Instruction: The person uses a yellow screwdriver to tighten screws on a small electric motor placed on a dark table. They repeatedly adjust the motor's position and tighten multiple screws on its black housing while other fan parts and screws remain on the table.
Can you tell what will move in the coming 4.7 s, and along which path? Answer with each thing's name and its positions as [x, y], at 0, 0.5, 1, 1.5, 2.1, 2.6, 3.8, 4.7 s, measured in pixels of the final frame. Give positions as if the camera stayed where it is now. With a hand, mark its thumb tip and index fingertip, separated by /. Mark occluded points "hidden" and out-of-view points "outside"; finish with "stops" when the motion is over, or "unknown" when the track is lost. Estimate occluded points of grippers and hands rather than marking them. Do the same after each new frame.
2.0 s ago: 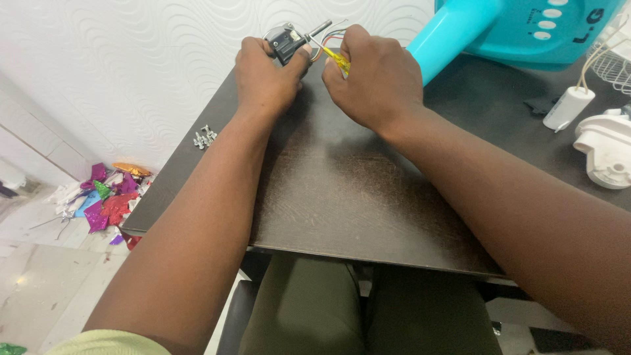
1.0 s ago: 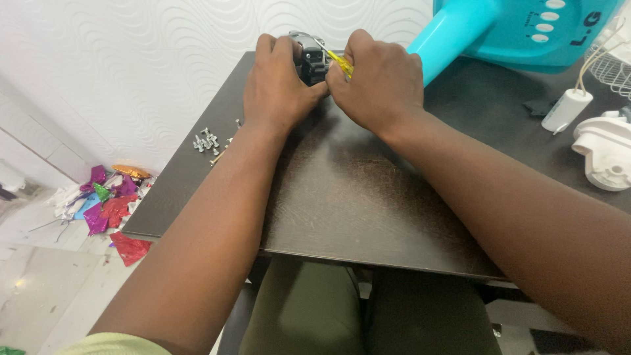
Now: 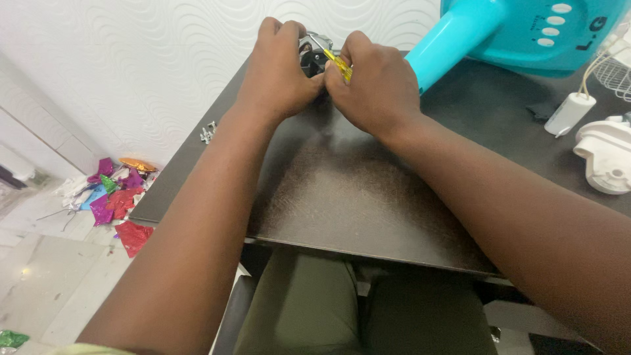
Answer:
yellow screwdriver: [335, 61] [312, 88] [311, 104] [308, 110] [308, 115] [308, 117] [325, 126] [325, 126]
small silver screw: hidden hidden hidden hidden [218, 108] hidden [329, 59] hidden
left hand: [326, 75]/[299, 30] [211, 87]/[205, 85] [209, 116]/[206, 114] [213, 119]/[207, 120] [212, 102]/[210, 108] [292, 50]/[291, 52] [322, 52]/[326, 56] [310, 85]/[299, 67]
right hand: [332, 66]/[348, 66] [309, 97]/[327, 92] [308, 113]/[325, 109] [304, 118]/[323, 116] [305, 125]/[326, 122] [304, 125]/[326, 120] [327, 66]/[335, 59] [342, 60]/[346, 53]

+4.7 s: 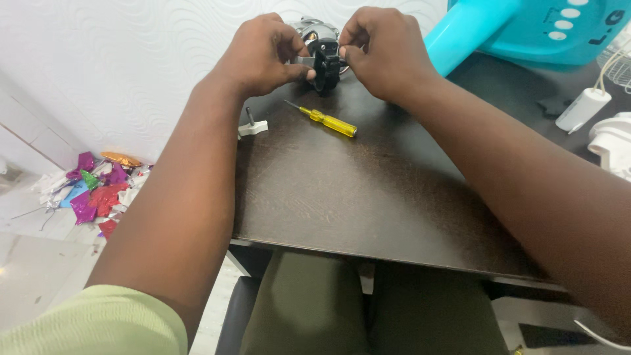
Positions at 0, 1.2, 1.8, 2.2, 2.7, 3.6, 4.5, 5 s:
small electric motor with black housing: [318, 54] [315, 51] [316, 52] [315, 53] [316, 53] [301, 53] stops
yellow screwdriver: [324, 119] [324, 119] [324, 119] [324, 119] [324, 119] [324, 119] [331, 46] [346, 47]
small silver screw: hidden [327, 36] [328, 35] hidden hidden [306, 42] [306, 42] [313, 38]
left hand: [309, 76]/[297, 58] [308, 66]/[291, 62] [312, 67]/[294, 62] [313, 71]/[295, 62] [313, 70]/[296, 63] [299, 69]/[280, 61] stops
right hand: [343, 50]/[348, 43] [333, 31]/[336, 25] [328, 35]/[330, 32] [328, 40]/[336, 37] [330, 35]/[337, 37] [327, 65]/[340, 74] [322, 52]/[338, 40] [336, 53]/[349, 43]

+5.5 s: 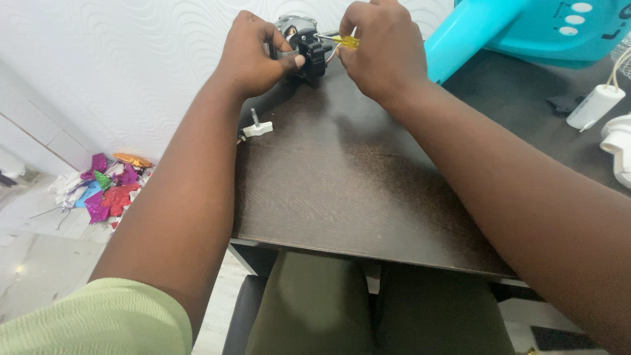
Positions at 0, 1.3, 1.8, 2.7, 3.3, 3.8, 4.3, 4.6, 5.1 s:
right hand: [337, 47]/[347, 33] [333, 45]/[352, 47] [333, 40]/[352, 45] [331, 42]/[354, 32] [335, 46]/[349, 33] [340, 44]/[351, 29] [335, 45]/[354, 33] [335, 48]/[351, 34] [341, 47]/[354, 27]

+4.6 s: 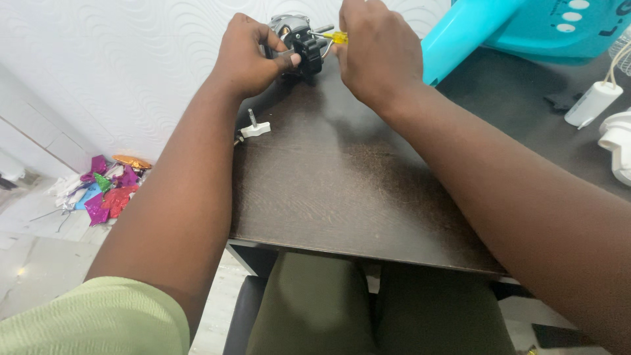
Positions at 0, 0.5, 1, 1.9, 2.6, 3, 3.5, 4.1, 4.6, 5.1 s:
right hand: [331, 44]/[348, 30] [338, 44]/[350, 23] [328, 31]/[353, 42] [330, 46]/[339, 34] [331, 31]/[345, 35] [330, 37]/[341, 19] [328, 44]/[335, 33] [329, 27]/[341, 25] [330, 42]/[341, 26] [331, 47]/[337, 33]

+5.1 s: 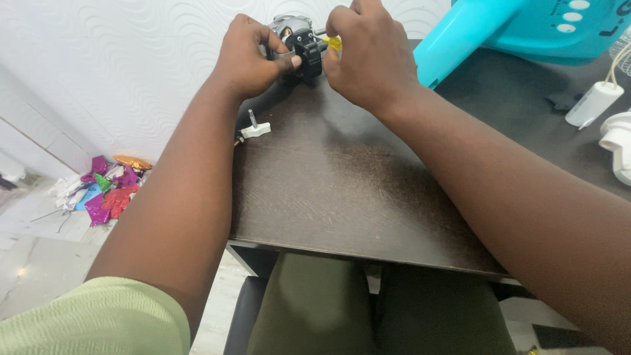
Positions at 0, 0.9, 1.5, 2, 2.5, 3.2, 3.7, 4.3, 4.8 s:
right hand: [331, 49]/[337, 35] [324, 29]/[338, 19] [326, 40]/[334, 34] [331, 44]/[327, 37] [328, 26]/[343, 21] [333, 49]/[337, 35] [335, 49]/[330, 36] [325, 42]/[341, 34] [323, 41]/[347, 50]

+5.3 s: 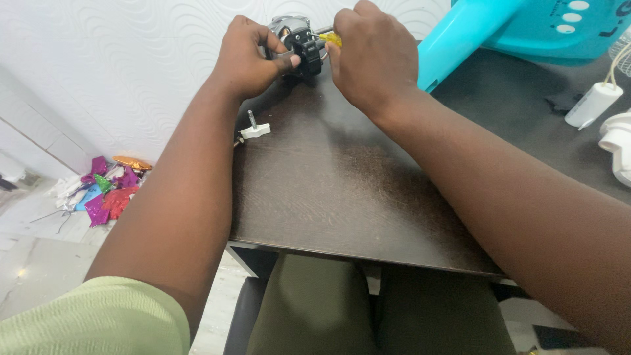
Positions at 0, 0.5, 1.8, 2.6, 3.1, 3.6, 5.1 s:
yellow screwdriver: [333, 38] [331, 42] [319, 39] [333, 44] [335, 42] [334, 43] [323, 39]
right hand: [330, 43]/[346, 40] [322, 43]/[340, 48] [325, 40]/[339, 70] [324, 46]/[345, 45] [325, 42]/[347, 53] [326, 44]/[347, 55] [330, 38]/[336, 67]

